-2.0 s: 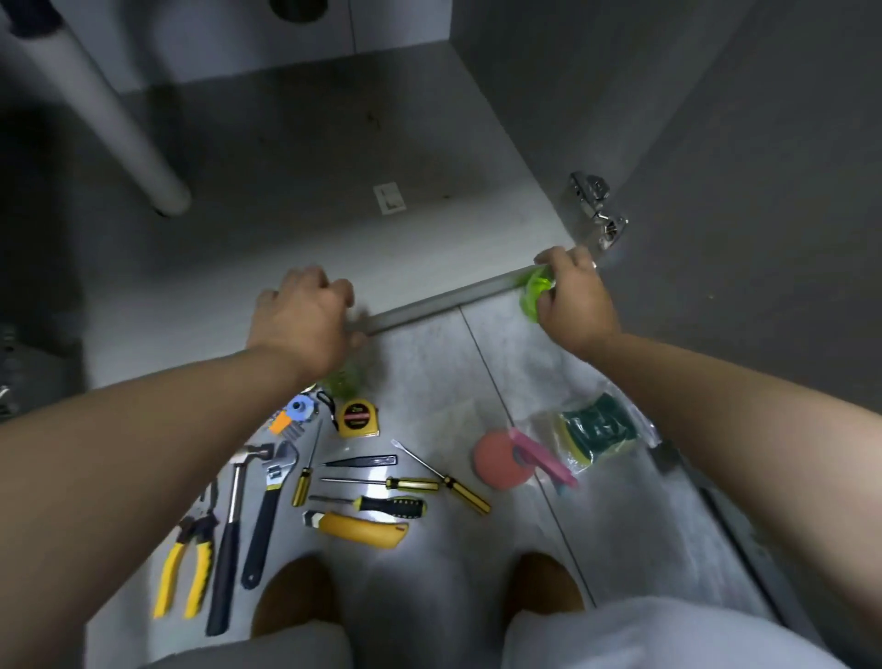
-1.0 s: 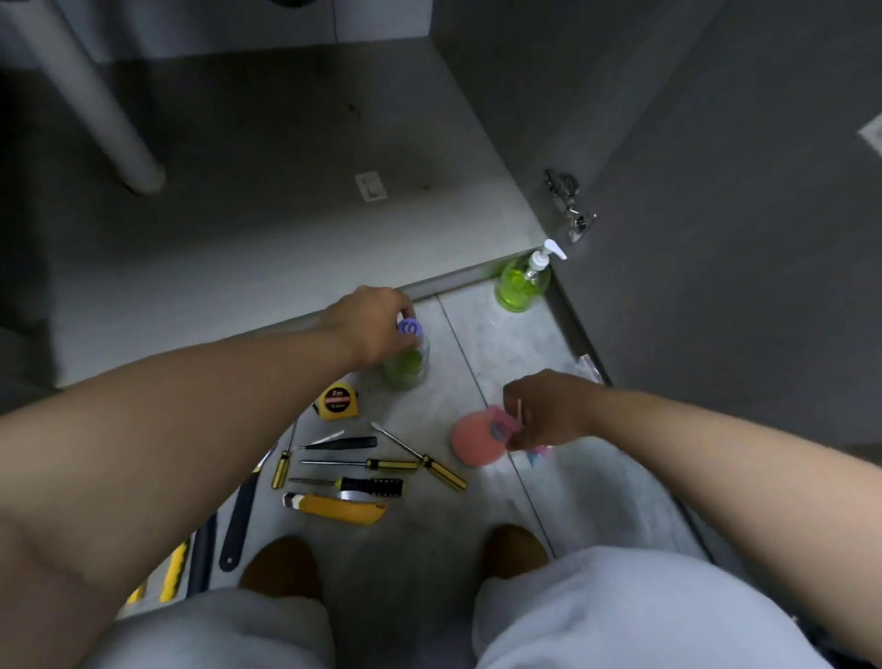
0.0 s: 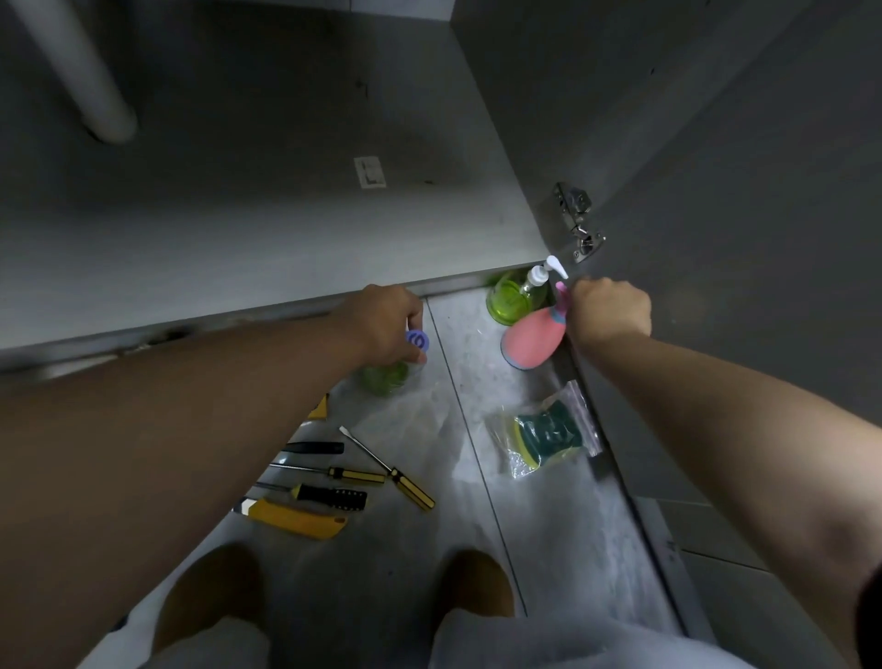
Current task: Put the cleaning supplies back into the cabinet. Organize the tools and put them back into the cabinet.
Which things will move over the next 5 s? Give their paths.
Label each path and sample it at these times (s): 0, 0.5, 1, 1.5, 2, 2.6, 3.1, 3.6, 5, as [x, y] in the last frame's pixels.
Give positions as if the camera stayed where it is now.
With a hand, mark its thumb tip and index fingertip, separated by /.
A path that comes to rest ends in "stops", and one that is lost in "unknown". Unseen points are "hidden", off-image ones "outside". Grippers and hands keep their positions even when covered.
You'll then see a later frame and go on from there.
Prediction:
clear green bottle with purple cap: [390, 368] [391, 369] [460, 322] [489, 303] [495, 298] stops
bag of green and yellow sponges: [546, 432] [546, 432] [546, 432] [546, 432] [591, 435] [502, 396] [472, 359] [453, 318] [445, 322]
left hand: [425, 355]/[413, 332] [436, 346]/[420, 327] [437, 300]/[441, 304] [427, 346]/[433, 349] [524, 428]/[521, 387] [484, 401]/[476, 410] [457, 365]/[443, 365] [439, 319]/[444, 310] [186, 402]/[183, 367]
right hand: [572, 286]/[588, 297] [482, 361]/[478, 312] [478, 304]/[489, 292] [516, 287]/[524, 263] [561, 429]/[552, 460] [492, 402]/[493, 397] [473, 384]/[468, 384] [460, 345]/[452, 360] [263, 399]/[252, 370]

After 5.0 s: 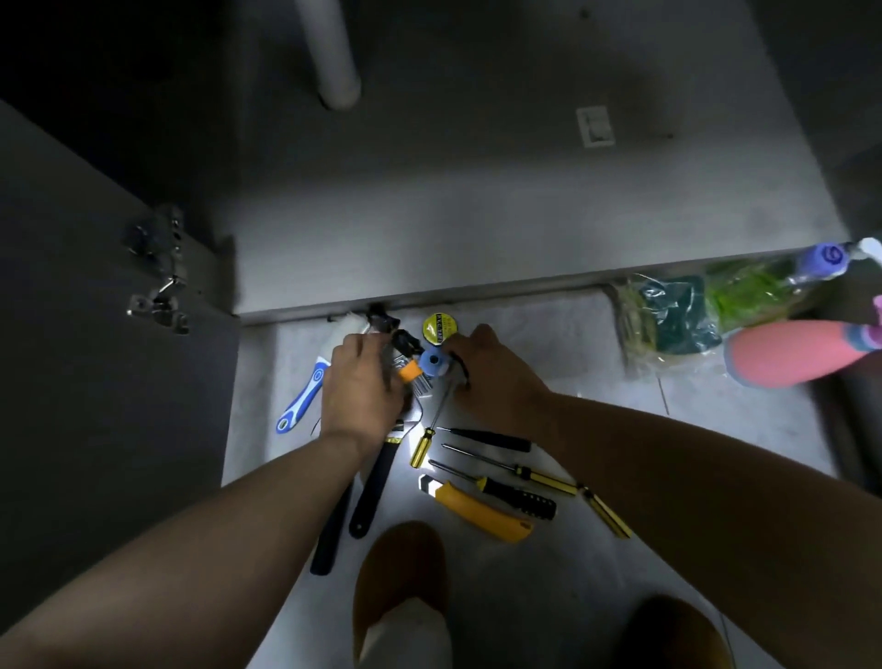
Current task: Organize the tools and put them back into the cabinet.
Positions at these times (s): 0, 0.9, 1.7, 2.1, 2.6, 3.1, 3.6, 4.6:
tape roll with yellow label: [440, 328] [461, 339] [734, 424] [718, 378] [706, 373] stops
small black rolled bundle: [393, 331] [398, 332] [660, 401] [648, 417] [676, 421] [694, 415] [692, 403] [692, 403]
left hand: [390, 376]/[387, 341] [389, 360]/[411, 322] [658, 409]/[654, 401] [650, 426]/[640, 430] [659, 433]/[656, 420] [644, 437]/[646, 428] [531, 402]/[549, 401] [363, 374]/[362, 351]
right hand: [461, 385]/[449, 351] [480, 355]/[459, 319] [720, 435]/[742, 416] [721, 389]/[732, 371] [682, 436]/[669, 450] [698, 421]/[690, 431] [643, 434]/[636, 443] [448, 366]/[441, 363]

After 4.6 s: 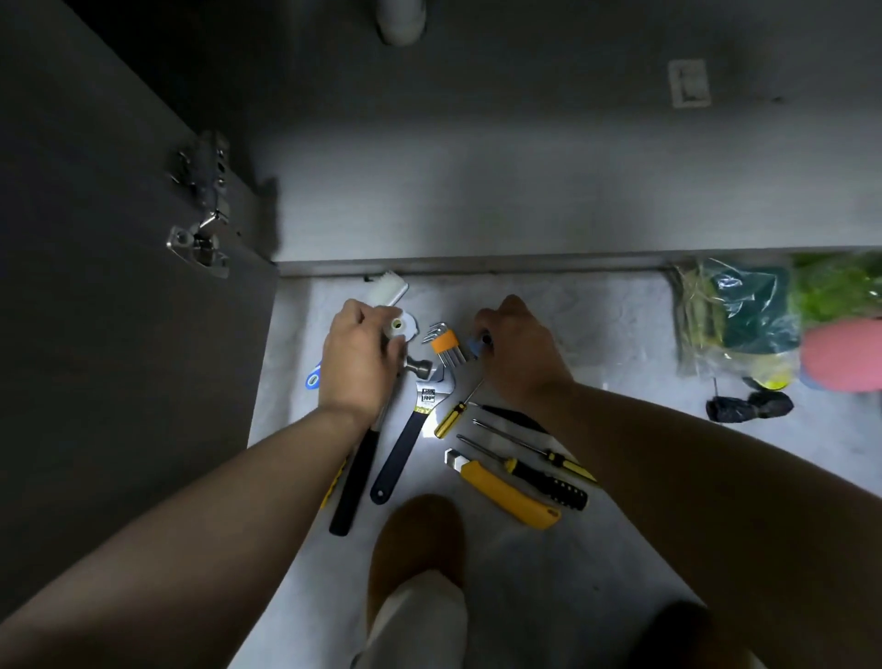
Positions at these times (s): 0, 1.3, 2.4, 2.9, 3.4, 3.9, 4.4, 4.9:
blue round plastic fitting: [478, 343] [626, 293] stops
white round plastic fitting: [401, 327] [593, 352] [627, 341] stops
yellow tape measure: hidden hidden [545, 348] [575, 307] stops
hex key set in orange holder: [445, 342] [445, 342] [445, 342] [445, 342] [445, 342] [442, 341] [519, 352] [604, 365]
claw hammer with black handle: [367, 448] [367, 448] [367, 448] [367, 448] [367, 448] [376, 413] [378, 411] [427, 396]
adjustable wrench: [407, 439] [407, 439] [407, 439] [407, 439] [407, 439] [407, 439] [407, 439] [435, 443]
yellow-handled pliers: [335, 481] [335, 481] [335, 481] [335, 481] [335, 481] [293, 454] [302, 453] [350, 436]
yellow and black flathead screwdriver: [621, 485] [621, 485] [621, 485] [609, 463] [588, 482] [598, 492] [608, 503] [608, 503]
left hand: [397, 338]/[398, 314] [598, 354]/[591, 346] [545, 366]/[535, 332] [534, 350]/[539, 319] [394, 406]/[372, 369] [390, 408]/[368, 364] [391, 403]/[371, 358] [437, 390]/[418, 348]
right hand: [488, 339]/[480, 335] [590, 388]/[600, 345] [593, 411]/[614, 394] [614, 473]/[622, 472] [585, 481]/[597, 485] [451, 351]/[465, 338] [524, 356]/[530, 357] [624, 393]/[630, 372]

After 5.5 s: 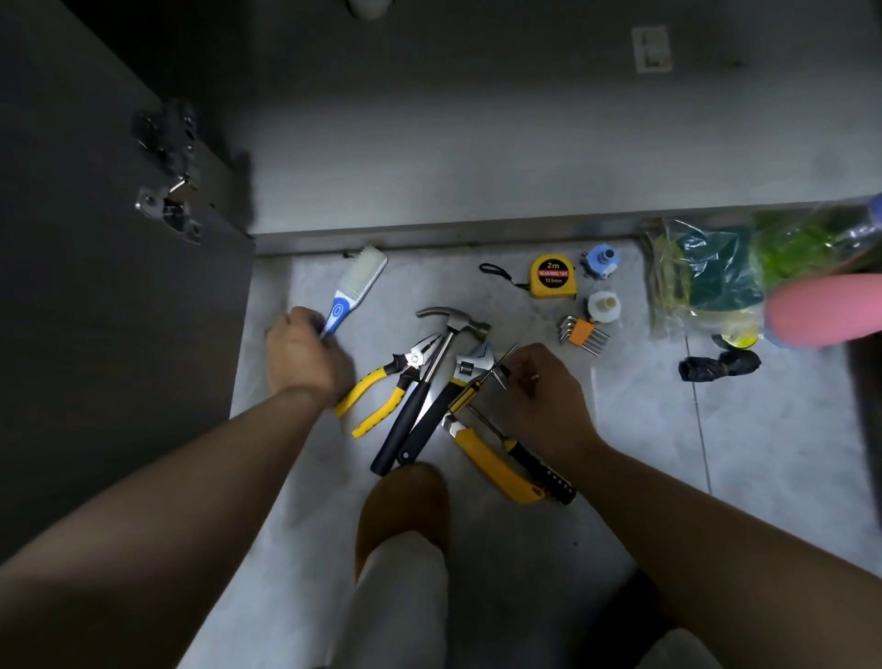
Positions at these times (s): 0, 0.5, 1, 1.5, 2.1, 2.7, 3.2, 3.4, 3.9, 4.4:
blue and white scrub brush: [345, 301] [525, 320] [804, 448] [809, 403] [786, 408] stops
claw hammer with black handle: [420, 390] [420, 390] [420, 390] [420, 390] [420, 390] [428, 383] [438, 369] [441, 367] [318, 337] [323, 331]
yellow-handled pliers: [391, 379] [391, 379] [391, 379] [391, 379] [407, 369] [418, 358] [413, 355] [405, 359] stops
left hand: [325, 338]/[321, 325] [494, 360]/[490, 347] [627, 400]/[636, 396] [555, 378]/[582, 376] [408, 381]/[394, 350] [414, 379]/[411, 356] [435, 373]/[419, 365] [445, 364]/[428, 364] [321, 334]/[323, 345] [328, 371]/[311, 320]
right hand: [506, 387]/[506, 374] [513, 341]/[510, 338] [791, 440]/[788, 447] [785, 415]/[789, 413] [647, 420]/[632, 411] [506, 429]/[512, 433] [511, 412]/[505, 411] [513, 413]/[505, 413] [513, 411]/[507, 411] [498, 414]/[496, 422]

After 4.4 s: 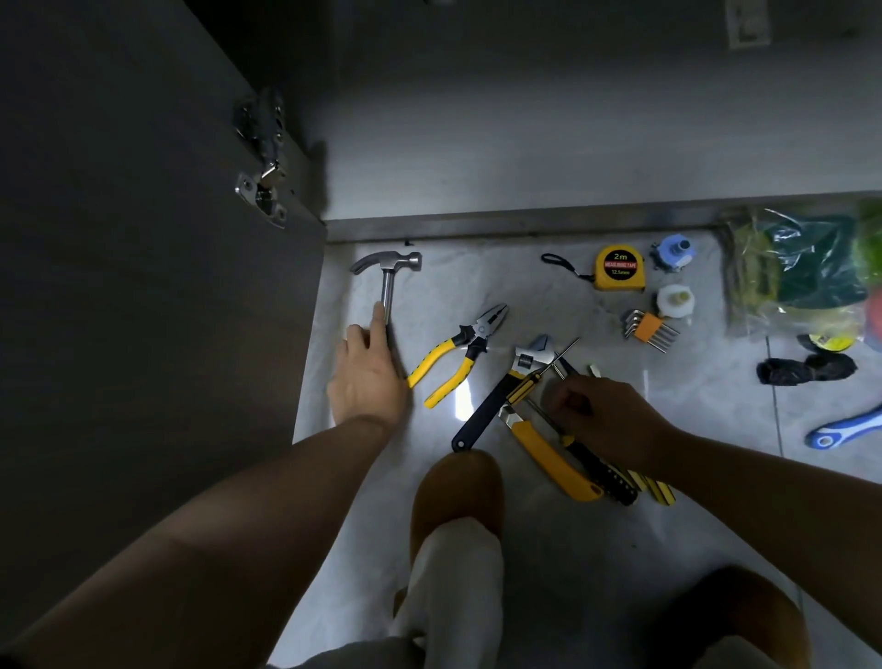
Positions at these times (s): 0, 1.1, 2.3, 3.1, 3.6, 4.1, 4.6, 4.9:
adjustable wrench: [498, 397] [498, 397] [513, 386] [407, 322] [408, 307] [409, 320] stops
yellow-handled pliers: [462, 352] [469, 347] [490, 333] [490, 333] [477, 324] [470, 323] stops
left hand: [388, 356]/[373, 306] [472, 360]/[447, 321] [506, 400]/[494, 384] [415, 339]/[403, 340] [413, 340]/[401, 330] [373, 345]/[365, 320] [370, 343]/[361, 319] [409, 345]/[395, 310]
right hand: [558, 407]/[556, 415] [577, 434]/[584, 402] [595, 403]/[594, 407] [525, 384]/[525, 356] [481, 378]/[462, 319] [487, 384]/[470, 322] stops

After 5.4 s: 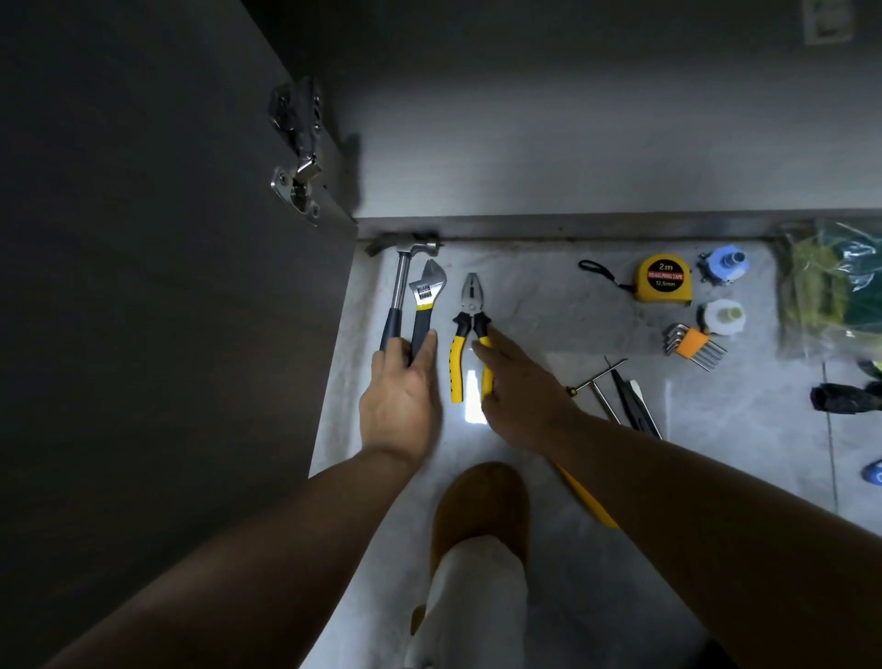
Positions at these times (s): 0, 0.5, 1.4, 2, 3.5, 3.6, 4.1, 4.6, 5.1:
yellow utility knife: [587, 498] [587, 498] [587, 498] [626, 484] [509, 329] stops
screwdriver with thick black grip: hidden hidden [630, 485] [678, 469] [678, 469] [678, 469] [679, 486] [719, 511] [703, 420]
small yellow and black screwdriver: [586, 383] [586, 383] [583, 399] [617, 389] [617, 389] [617, 389] [621, 386] [622, 412] [652, 458]
yellow and black flathead screwdriver: [645, 410] [645, 410] [655, 432] [698, 457] stops
yellow and black Phillips screwdriver: [606, 407] [606, 407] [637, 443] [701, 478] stops
left hand: [421, 374]/[426, 326] [465, 352]/[452, 311] [564, 428]/[571, 383] [605, 437]/[592, 401] [484, 357]/[466, 301] [493, 358]/[484, 309] [627, 429]/[644, 390] [617, 444]/[634, 412] [674, 411]/[677, 398]
right hand: [489, 395]/[476, 337] [488, 392]/[471, 339] [617, 496]/[625, 476] [607, 514]/[621, 483] [513, 373]/[533, 359] [540, 392]/[552, 374] [669, 500]/[684, 479] [690, 536]/[721, 534] [738, 441]/[722, 434]

